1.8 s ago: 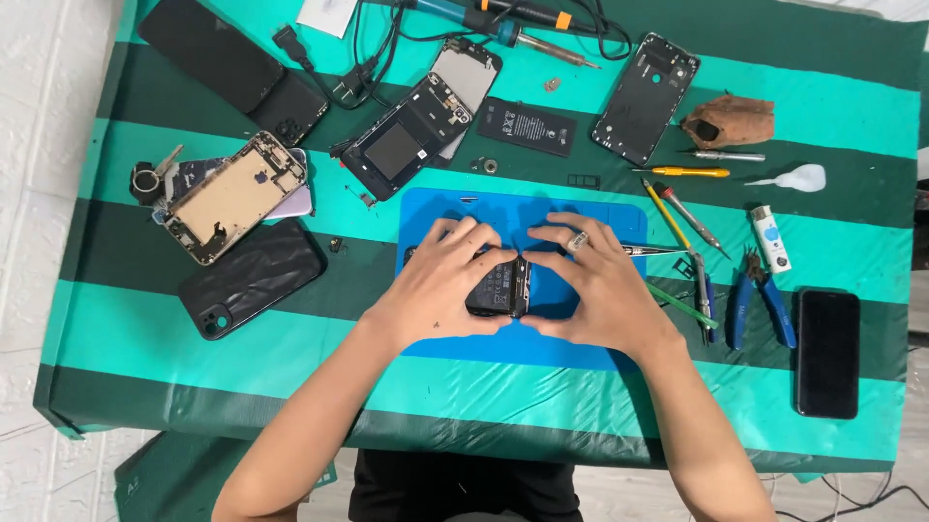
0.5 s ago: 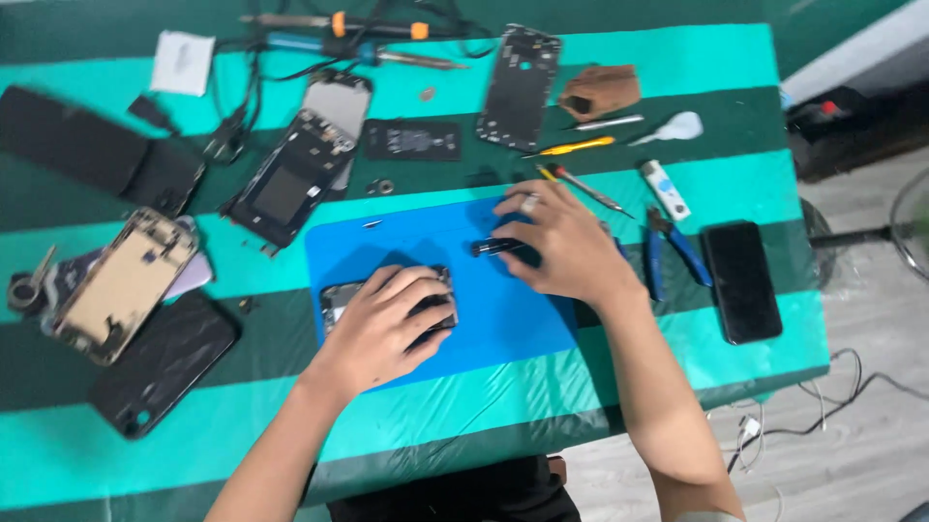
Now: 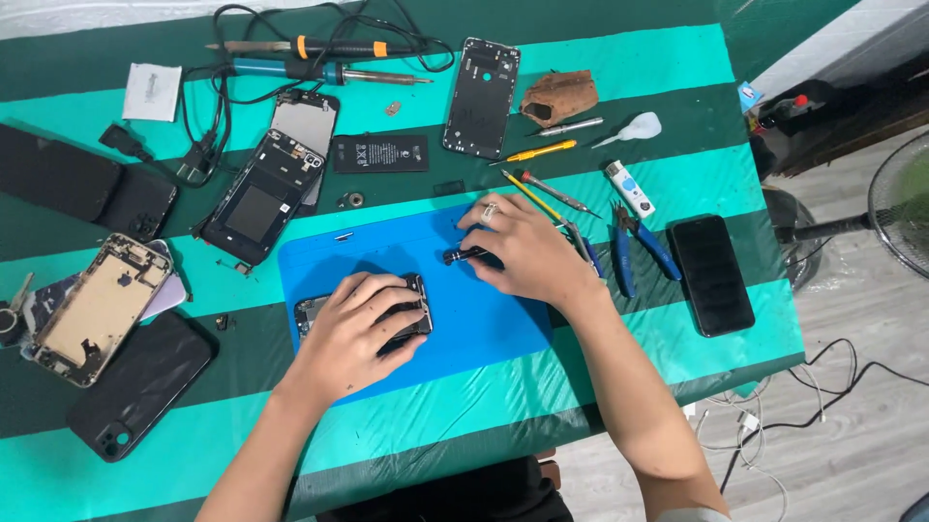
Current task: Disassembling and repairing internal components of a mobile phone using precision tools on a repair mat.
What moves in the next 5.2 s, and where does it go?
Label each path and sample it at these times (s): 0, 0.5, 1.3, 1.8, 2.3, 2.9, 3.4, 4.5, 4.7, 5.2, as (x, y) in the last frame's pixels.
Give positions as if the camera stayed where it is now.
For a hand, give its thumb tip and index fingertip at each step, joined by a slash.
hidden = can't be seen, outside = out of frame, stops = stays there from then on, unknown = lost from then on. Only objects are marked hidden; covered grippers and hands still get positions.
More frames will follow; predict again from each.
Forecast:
black precision screwdriver: (466, 254) (449, 257) (452, 261) (453, 259) (451, 260) (466, 235) (484, 212) (485, 215) (485, 217) (483, 231)
left hand: (422, 331)/(421, 321) (426, 333)/(426, 319) (426, 343)/(431, 316) (428, 342)/(433, 316) (429, 341)/(434, 315) (431, 330)/(431, 316) (423, 327)/(417, 290) (424, 331)/(421, 263) stops
right hand: (469, 259)/(471, 252) (455, 260)/(457, 253) (449, 268)/(454, 252) (449, 266)/(457, 251) (448, 267)/(456, 253) (462, 240)/(468, 231) (490, 215)/(482, 211) (491, 217)/(483, 214) (493, 217)/(487, 215) (485, 228)/(476, 228)

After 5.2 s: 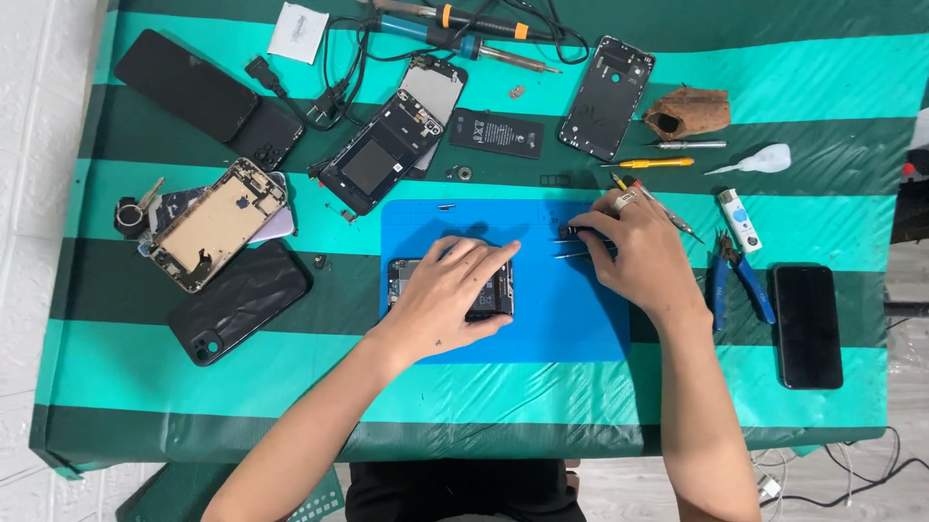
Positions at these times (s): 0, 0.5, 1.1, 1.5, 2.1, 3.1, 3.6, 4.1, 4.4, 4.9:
black precision screwdriver: (581, 231) (589, 213) (582, 215) (582, 221) (585, 242) (602, 227) (603, 225) (598, 233) (603, 223) (605, 226)
right hand: (584, 229)/(574, 227) (597, 219)/(583, 210) (593, 220)/(571, 196) (575, 224)/(571, 217) (566, 247)/(573, 222) (573, 240)/(605, 246) (556, 254)/(606, 245) (566, 246)/(606, 248) (556, 246)/(605, 241) (558, 245)/(609, 247)

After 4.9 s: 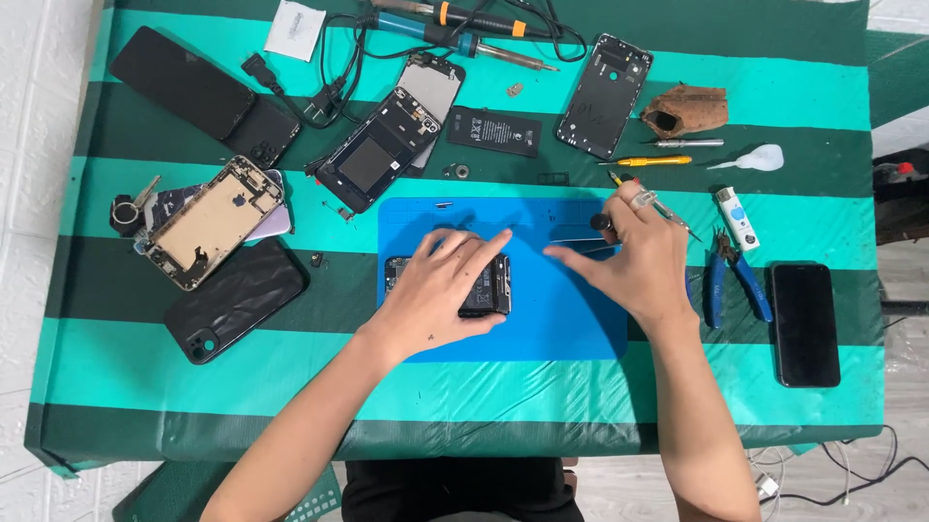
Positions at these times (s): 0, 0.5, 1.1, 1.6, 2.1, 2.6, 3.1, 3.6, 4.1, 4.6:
black precision screwdriver: (602, 225) (598, 231) (591, 235) (619, 227) (697, 245) (654, 185) (615, 185) (603, 192) (603, 192) (586, 214)
left hand: (498, 316)/(509, 233) (499, 318)/(507, 235) (494, 315)/(493, 259) (494, 320)/(496, 264) (504, 321)/(501, 248) (496, 319)/(498, 244) (502, 321)/(502, 262) (500, 318)/(497, 269) (502, 315)/(498, 261) (494, 272)/(500, 256)
right hand: (555, 244)/(607, 245) (552, 243)/(604, 250) (554, 237)/(602, 254) (593, 215)/(623, 248) (695, 248)/(677, 240) (642, 189)/(655, 171) (588, 191)/(609, 176) (573, 199)/(598, 186) (572, 198)/(597, 183) (558, 225)/(578, 205)

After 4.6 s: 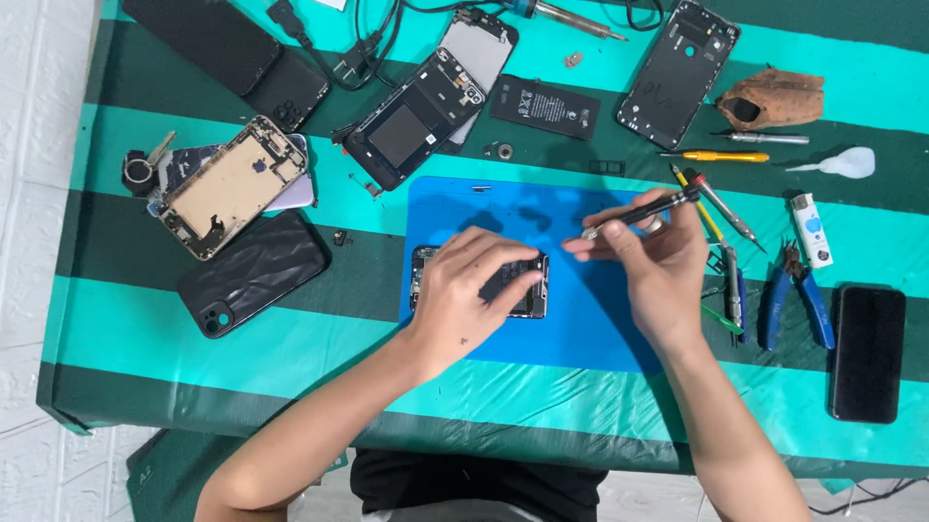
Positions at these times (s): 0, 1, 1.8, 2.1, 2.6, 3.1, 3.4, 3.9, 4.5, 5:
black precision screwdriver: (644, 212) (611, 237) (572, 275) (600, 251) (607, 248) (604, 259) (573, 281) (618, 248) (615, 263) (630, 238)
left hand: (534, 269)/(542, 252) (528, 266)/(539, 263) (521, 267)/(516, 271) (524, 269)/(523, 270) (529, 270)/(523, 269) (524, 270)/(520, 267) (518, 273)/(515, 268) (528, 268)/(528, 269) (536, 271)/(533, 270) (540, 280)/(537, 255)
right hand: (610, 221)/(636, 200) (575, 251)/(600, 227) (537, 271)/(564, 262) (558, 255)/(588, 243) (559, 255)/(591, 241) (558, 260)/(589, 247) (538, 274)/(562, 266) (571, 252)/(591, 242) (565, 264)/(595, 252) (585, 242)/(608, 229)

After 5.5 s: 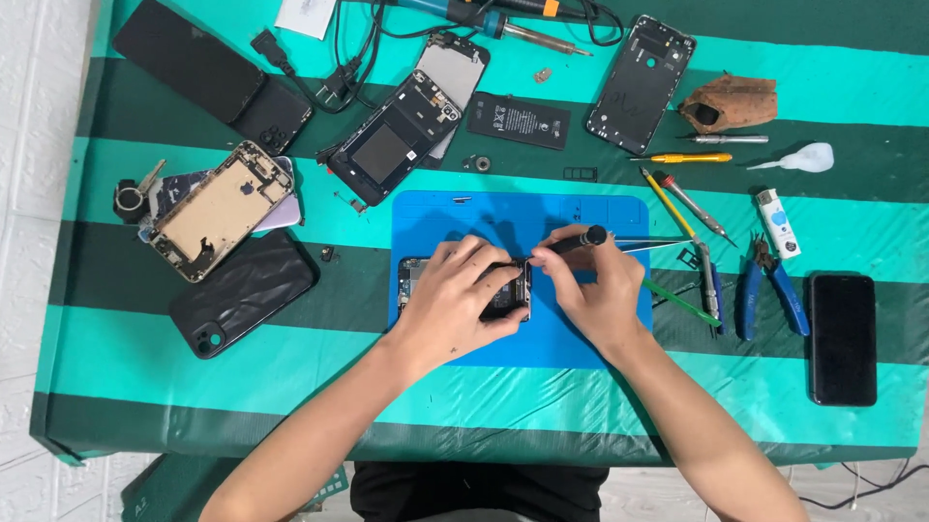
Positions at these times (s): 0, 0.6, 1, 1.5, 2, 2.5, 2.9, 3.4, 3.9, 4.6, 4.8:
black precision screwdriver: (569, 244) (556, 251) (557, 249) (551, 246) (542, 248) (539, 247) (534, 255) (531, 254) (535, 254) stops
left hand: (522, 305)/(513, 277) (522, 305)/(512, 278) (520, 305)/(512, 279) (521, 309)/(511, 278) (519, 311)/(510, 278) (516, 325)/(509, 279) stops
right hand: (542, 249)/(558, 236) (527, 257)/(541, 244) (530, 254)/(541, 239) (530, 254)/(547, 223) (532, 258)/(540, 216) (528, 254)/(529, 221) (520, 258)/(524, 235) (526, 258)/(530, 230) stops

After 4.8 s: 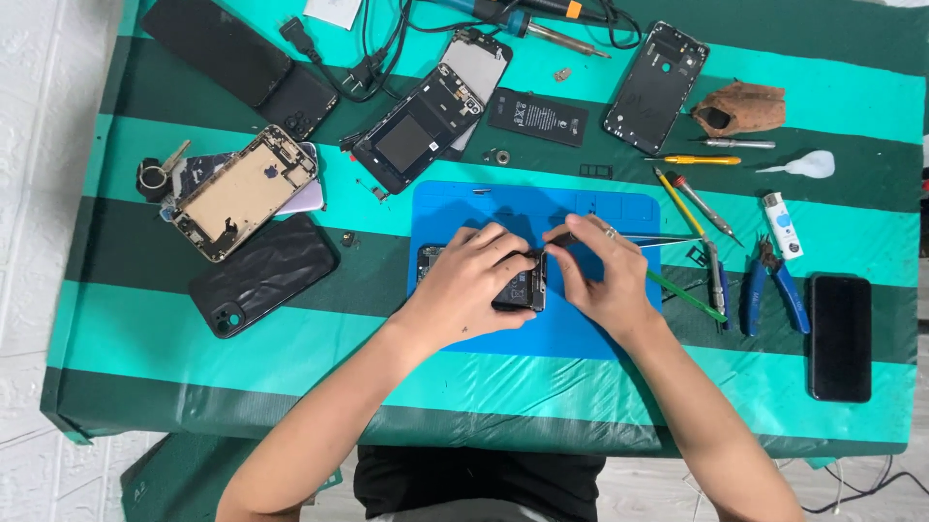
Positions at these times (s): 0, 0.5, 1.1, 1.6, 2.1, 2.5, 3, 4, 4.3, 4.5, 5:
black precision screwdriver: (560, 239) (558, 243) (556, 250) (569, 243) (675, 178) (662, 180) (671, 182) (613, 227) (616, 239) (605, 256) (594, 250)
left hand: (529, 311)/(524, 272) (529, 310)/(523, 273) (530, 307)/(523, 273) (529, 309)/(525, 271) (530, 313)/(527, 269) (528, 311)/(526, 269) (537, 297)/(533, 258) (541, 268)/(555, 252) (542, 266)/(551, 251) (538, 265)/(548, 250) (541, 269)/(546, 231)
right hand: (546, 244)/(561, 217) (549, 250)/(565, 218) (541, 251)/(562, 223) (554, 242)/(595, 210) (649, 179)/(721, 143) (628, 181)/(696, 148) (634, 180)/(706, 150) (586, 236)/(650, 186) (585, 244)/(666, 200) (567, 264)/(650, 228) (567, 258)/(638, 212)

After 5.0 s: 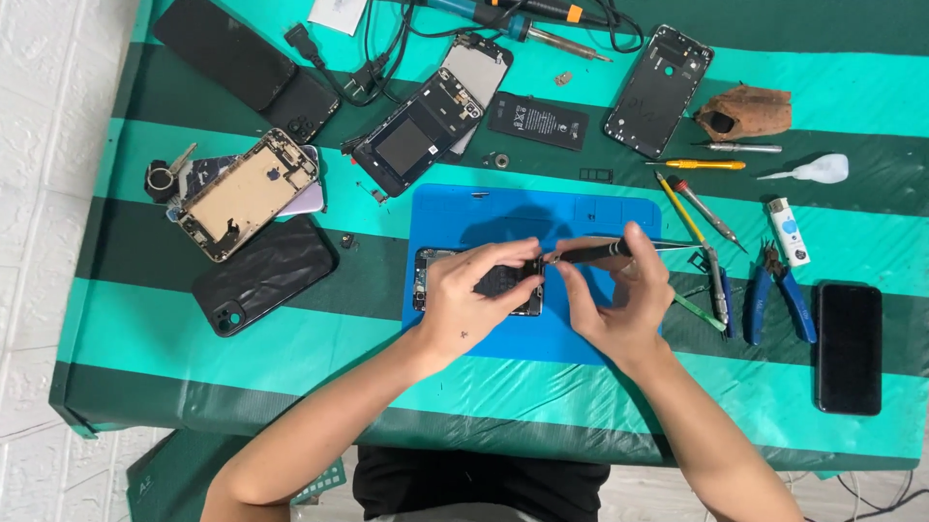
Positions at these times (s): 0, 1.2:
left hand: (536, 273)/(540, 235) (535, 317)/(529, 269)
right hand: (562, 262)/(631, 216) (557, 266)/(583, 224)

